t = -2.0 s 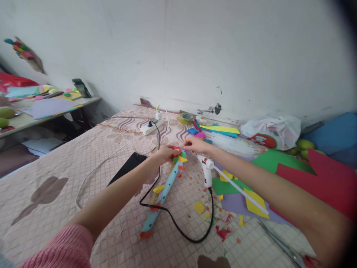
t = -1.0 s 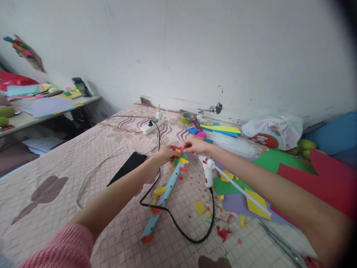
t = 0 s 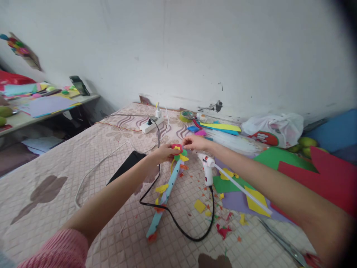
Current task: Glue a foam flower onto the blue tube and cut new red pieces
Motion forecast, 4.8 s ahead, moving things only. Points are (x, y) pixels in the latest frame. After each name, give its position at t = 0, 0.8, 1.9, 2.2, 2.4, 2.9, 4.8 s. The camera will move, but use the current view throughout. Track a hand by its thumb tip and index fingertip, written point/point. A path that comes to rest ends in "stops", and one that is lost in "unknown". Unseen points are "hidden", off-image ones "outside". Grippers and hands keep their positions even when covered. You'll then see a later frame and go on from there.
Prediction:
left hand: (182, 153)/(180, 149) (179, 157)/(179, 152) (173, 159)/(172, 153) unknown
right hand: (183, 150)/(183, 147) (233, 151)/(232, 150) (177, 159)/(175, 156) (176, 157)/(175, 156) (176, 157)/(175, 156) (176, 157)/(175, 156) (194, 211)/(188, 207)

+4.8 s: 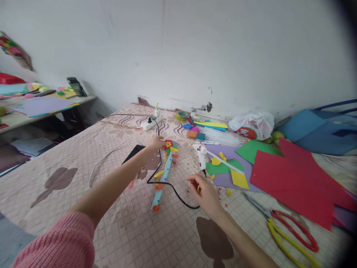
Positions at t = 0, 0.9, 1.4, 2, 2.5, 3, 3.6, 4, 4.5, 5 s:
light blue tube decorated with a foam flower: (164, 176) (163, 175) (162, 163) stops
left hand: (167, 138)/(167, 137) (172, 168)/(164, 166) (166, 159)/(163, 155) (183, 173)/(187, 171) (244, 228)/(239, 223) (239, 230)/(240, 224) (237, 228)/(244, 230) (240, 231)/(240, 231) (239, 226)/(237, 223) (196, 186)/(196, 184)
right hand: (192, 185)/(188, 182) (214, 201)/(210, 200) (222, 203)/(217, 203) (222, 201)/(217, 200) (256, 192)/(247, 190) unknown

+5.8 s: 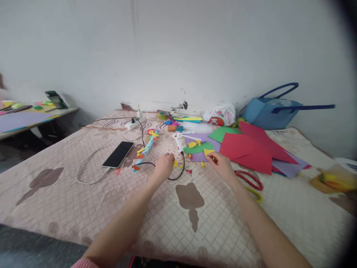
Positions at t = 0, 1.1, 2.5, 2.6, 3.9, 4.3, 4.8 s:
light blue tube decorated with a foam flower: (146, 150) (146, 150) (153, 136) (153, 133) (148, 127) (153, 126) (161, 133)
left hand: (173, 162)/(174, 162) (167, 150)/(164, 147) (154, 131)/(155, 129) (154, 129)/(155, 127) (153, 122)/(149, 120) (156, 119)/(153, 117) (165, 125)/(162, 123)
right hand: (208, 159)/(205, 158) (205, 162)/(204, 164) (202, 166)/(198, 167) (202, 166)/(198, 168) (152, 167)/(151, 168) (163, 148)/(162, 149) (166, 137)/(168, 137)

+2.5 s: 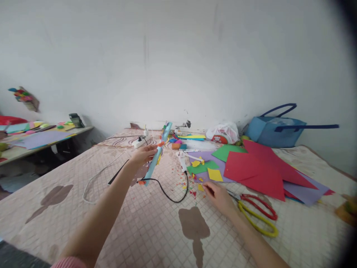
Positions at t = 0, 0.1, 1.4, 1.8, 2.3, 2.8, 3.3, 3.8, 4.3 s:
light blue tube decorated with a foam flower: (157, 156) (157, 152) (153, 147) (158, 147) (164, 154) (165, 163) (168, 168) stops
left hand: (158, 151)/(159, 148) (158, 149)/(159, 147) (157, 143)/(154, 140) (160, 140)/(157, 138) (167, 147)/(165, 144) (169, 155)/(165, 151) (174, 163)/(171, 158) (174, 165)/(171, 159) (173, 166)/(170, 160)
right hand: (205, 187)/(202, 189) (205, 187)/(202, 189) (155, 187)/(154, 188) (166, 168)/(165, 168) (169, 158)/(171, 157) (181, 151)/(181, 153) (185, 150)/(184, 150) (195, 151)/(196, 152) (196, 150)/(198, 150)

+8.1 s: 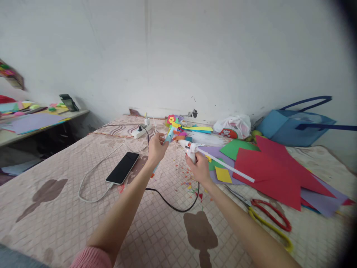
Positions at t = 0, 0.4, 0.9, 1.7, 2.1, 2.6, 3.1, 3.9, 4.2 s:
light blue tube decorated with a foam flower: (167, 141) (167, 140) (167, 140) (168, 139) (168, 139) (168, 139) (167, 140) (160, 158) (161, 158)
white hot glue gun: (190, 149) (191, 147) (190, 148) (189, 153) (190, 154) (191, 146) (193, 151) (192, 157) (192, 158)
left hand: (168, 142)/(165, 136) (168, 143)/(165, 136) (168, 142)/(165, 136) (168, 142)/(165, 136) (168, 142)/(165, 135) (167, 143)/(165, 136) (166, 143)/(164, 136) (166, 148)/(165, 142) (158, 148)/(157, 149)
right hand: (187, 156)/(188, 157) (188, 154)/(188, 155) (187, 155)/(187, 155) (185, 160)/(186, 162) (186, 161)/(187, 163) (188, 153)/(188, 156) (190, 156)/(190, 160) (189, 163)/(190, 165) (189, 163)/(190, 166)

